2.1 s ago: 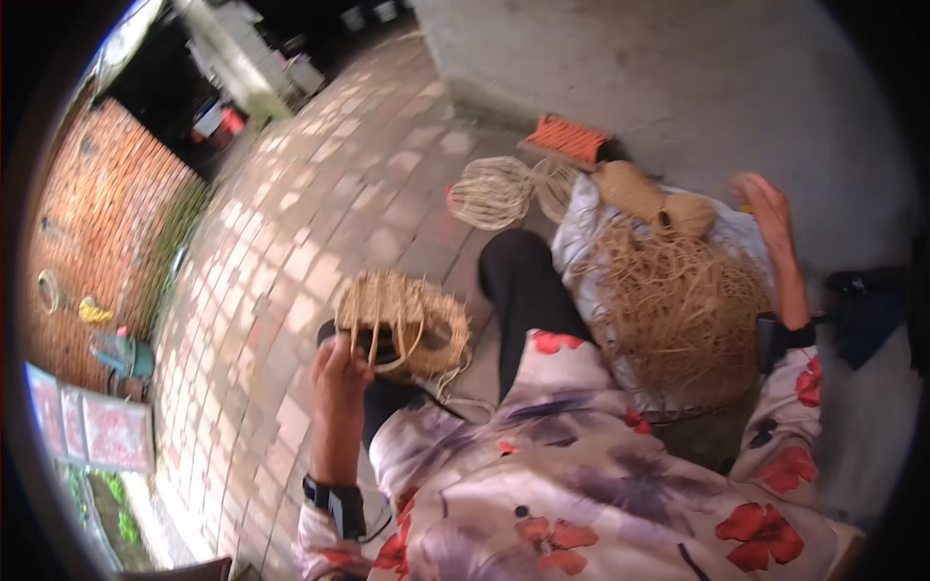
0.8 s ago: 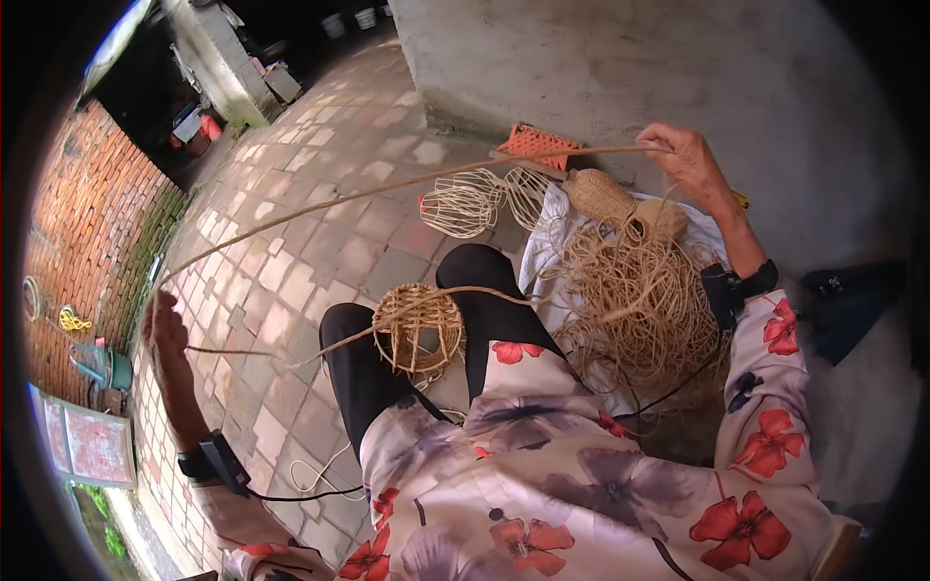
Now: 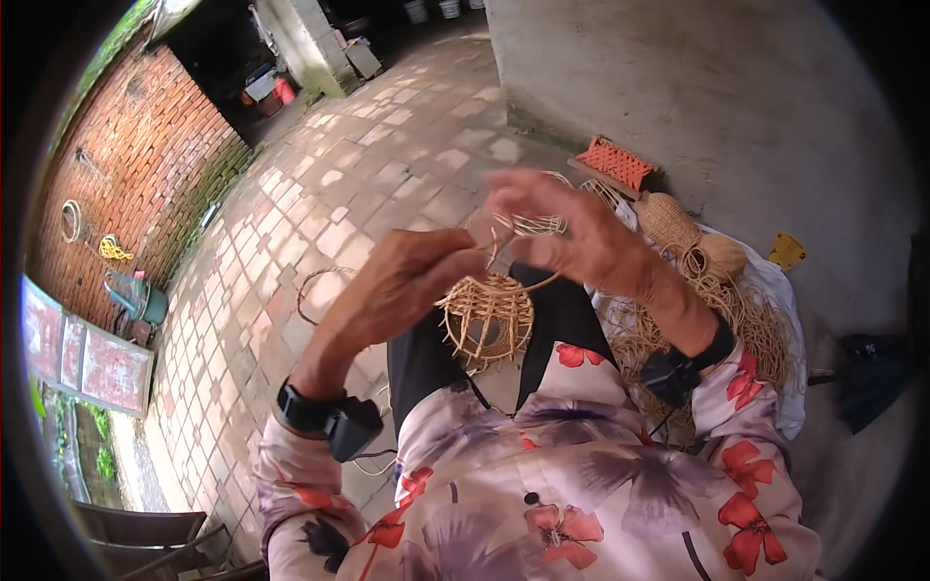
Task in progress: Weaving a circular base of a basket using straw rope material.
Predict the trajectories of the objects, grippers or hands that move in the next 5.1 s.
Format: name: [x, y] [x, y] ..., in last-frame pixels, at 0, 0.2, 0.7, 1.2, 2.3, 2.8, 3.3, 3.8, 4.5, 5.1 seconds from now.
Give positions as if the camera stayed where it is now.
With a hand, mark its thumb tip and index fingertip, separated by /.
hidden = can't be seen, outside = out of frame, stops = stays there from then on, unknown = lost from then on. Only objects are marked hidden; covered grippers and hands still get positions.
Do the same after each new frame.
partly woven basket frame: [487, 318] [487, 318] [487, 318] [487, 318] [487, 318] [487, 318] [477, 304] [478, 301] [460, 291] [463, 301]
strand of straw rope: [494, 250] [500, 269] [510, 376] [509, 355] [509, 320] [506, 364] [538, 335] [509, 266] [472, 324] [504, 356]
left hand: [478, 256]/[468, 274] [434, 280]/[433, 300] [420, 342]/[426, 356] [438, 322]/[442, 330] [495, 368]/[496, 373] [459, 350]/[453, 336] [463, 331]/[464, 323] [477, 334]/[469, 324] [481, 362]/[497, 337] [521, 430]/[533, 417]
right hand: [509, 249]/[494, 192] [586, 254]/[576, 266] [704, 270]/[703, 258] [549, 332]/[546, 345] [550, 299]/[551, 304] [543, 360]/[534, 351] [575, 334]/[565, 338] [533, 250]/[523, 241] [492, 309]/[489, 310] [485, 301]/[490, 295]

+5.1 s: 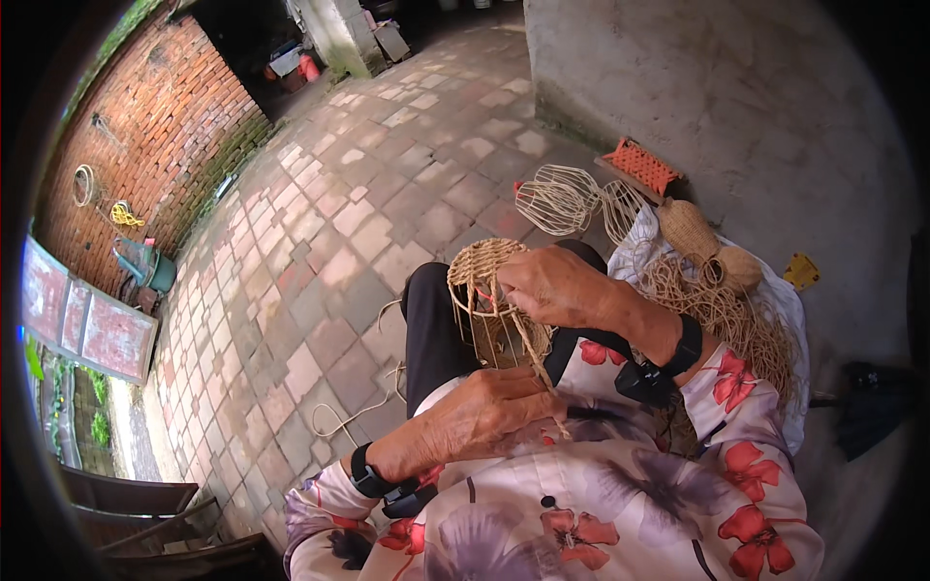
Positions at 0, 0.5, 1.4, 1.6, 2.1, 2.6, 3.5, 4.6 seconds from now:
strand of straw rope: [529, 349] [511, 323] [498, 310] [505, 311] [507, 305] [513, 299] [500, 297] [516, 340]
left hand: [542, 425]/[556, 412] [517, 382]/[516, 372] [462, 225]/[458, 215] [463, 268]/[465, 256] [504, 342]/[516, 325] [496, 339]/[516, 316] [489, 309]/[485, 303] [503, 347]/[507, 334]
right hand: [513, 292]/[518, 286] [520, 291]/[520, 288] [528, 329]/[514, 310] [522, 317]/[508, 310] [517, 305]/[514, 318] [520, 303]/[518, 319] [525, 304]/[524, 295] [512, 292]/[513, 288]

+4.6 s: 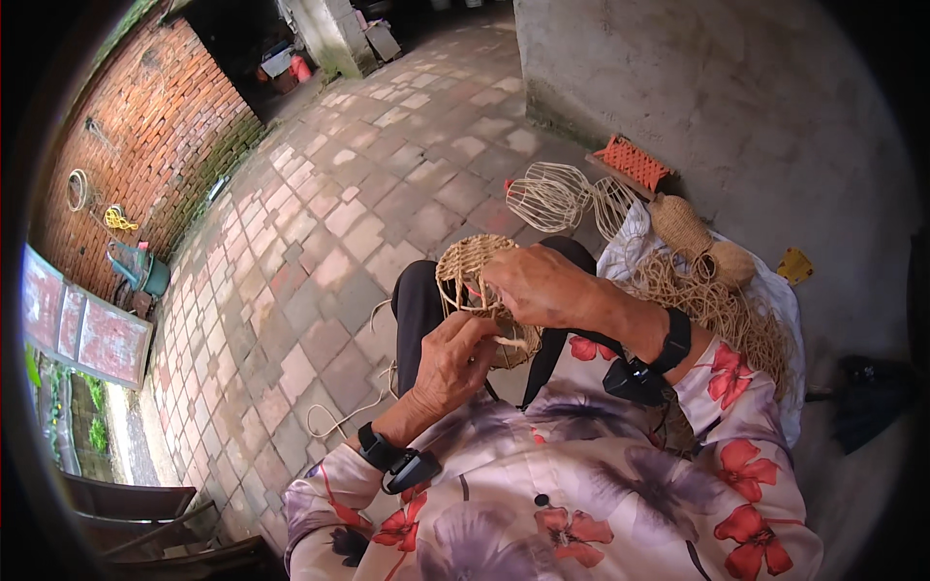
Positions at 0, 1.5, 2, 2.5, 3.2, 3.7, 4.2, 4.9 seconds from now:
strand of straw rope: [506, 338] [489, 312] [494, 312] [486, 306] [491, 305] [493, 313] stops
left hand: [492, 346]/[496, 332] [461, 269]/[454, 261] [495, 351]/[516, 326] [475, 310]/[466, 302] [473, 269]/[460, 264] [484, 348]/[483, 330] [494, 342]/[483, 336] [483, 340]/[476, 338]
right hand: [501, 291]/[502, 287] [516, 319]/[502, 299] [513, 318]/[507, 320] [519, 315]/[498, 297] [512, 329]/[499, 299] [509, 322]/[498, 316] [514, 301]/[504, 286] [500, 311]/[493, 291]

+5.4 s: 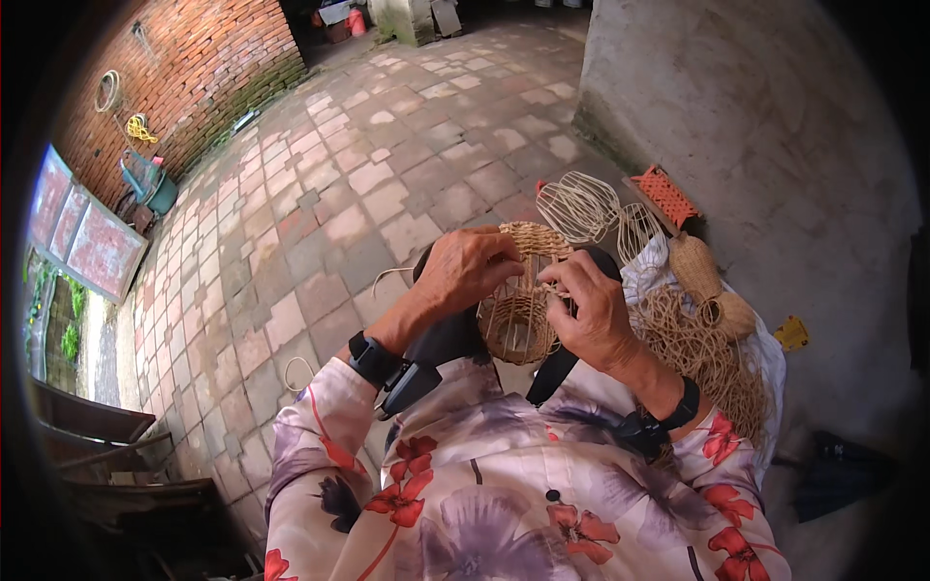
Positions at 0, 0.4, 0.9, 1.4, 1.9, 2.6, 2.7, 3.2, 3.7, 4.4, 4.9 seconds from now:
strand of straw rope: [543, 288] [516, 293] [519, 304] [520, 306] [515, 307] [507, 308] [515, 298] [514, 286] [515, 304] [545, 298] [544, 301]
left hand: [516, 269]/[510, 263] [495, 253]/[495, 242] [523, 333]/[512, 318] [526, 345]/[526, 317] [516, 329]/[510, 317] [494, 316]/[490, 311] [493, 282]/[486, 277] [508, 259]/[505, 249] [506, 328]/[506, 314] [510, 281]/[501, 275] [512, 296]/[509, 293]
right hand: [555, 295]/[551, 278] [536, 311]/[529, 287] [537, 315]/[529, 305] [535, 311]/[530, 306] [533, 310]/[526, 306] [532, 304]/[524, 300] [539, 297]/[525, 281] [531, 327]/[525, 292] [529, 315]/[512, 302] [570, 289]/[573, 290] [575, 313]/[575, 310]

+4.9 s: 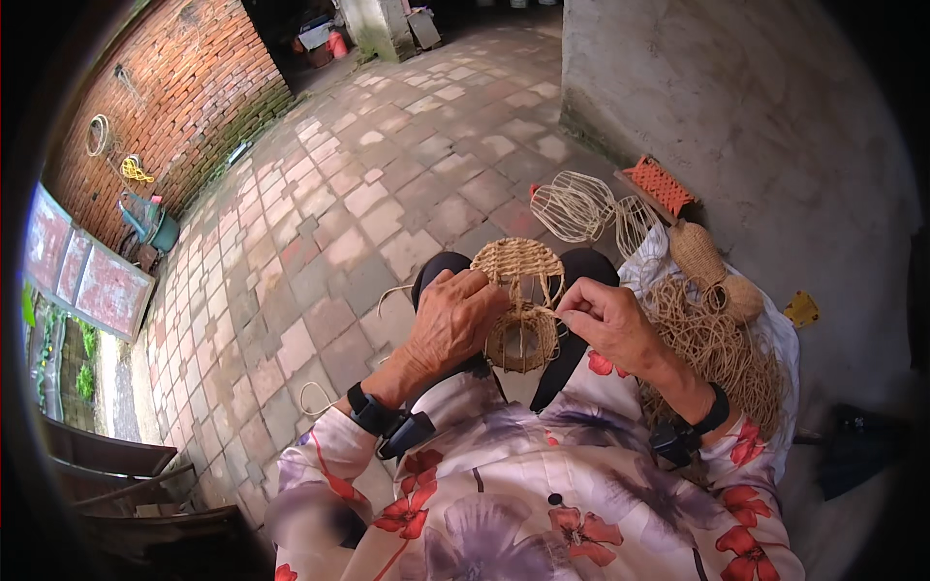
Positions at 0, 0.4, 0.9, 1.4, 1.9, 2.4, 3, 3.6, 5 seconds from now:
strand of straw rope: [535, 309] [537, 320] [530, 335] [521, 328] [528, 328] [526, 323] [546, 313] [535, 325] [548, 312]
left hand: [503, 308]/[500, 305] [495, 316]/[493, 316] [494, 334]/[502, 335] [500, 329]/[518, 330] [502, 328]/[511, 308] [517, 316]/[525, 299] [522, 322]/[518, 317] [523, 320]/[515, 314] [529, 302]/[552, 257]
right hand: [567, 318]/[567, 315] [562, 345]/[563, 339] [562, 361]/[558, 355] [534, 317]/[541, 313] [545, 330]/[553, 325] [539, 326]/[547, 321] [566, 317]/[575, 319] [541, 354]/[552, 354] [552, 321]/[567, 319]

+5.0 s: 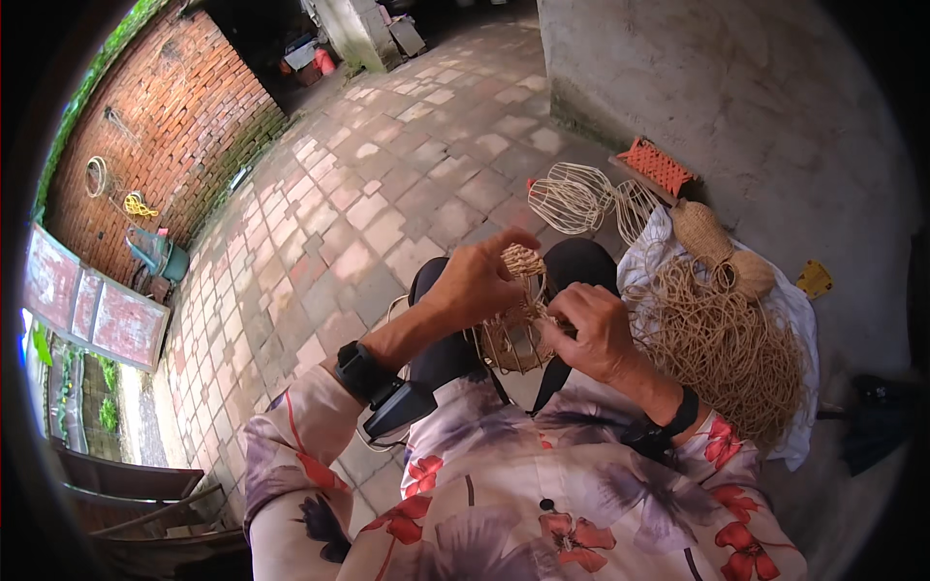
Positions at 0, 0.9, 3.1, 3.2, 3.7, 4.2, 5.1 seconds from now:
partly woven basket frame: [516, 299] [496, 307] [509, 303] stops
strand of straw rope: [538, 311] [476, 288] [511, 324] [512, 324] [501, 327] [512, 325] [512, 324]
left hand: [517, 302]/[537, 255] [435, 270]/[448, 257] [461, 339]/[453, 334] [464, 342]/[455, 338] [393, 345]/[387, 348] [482, 351]/[477, 339] [476, 352]/[470, 339]
right hand: [542, 319]/[558, 316] [506, 306]/[490, 288] [562, 349]/[570, 340] [563, 349]/[570, 339] [566, 346]/[573, 334] stops

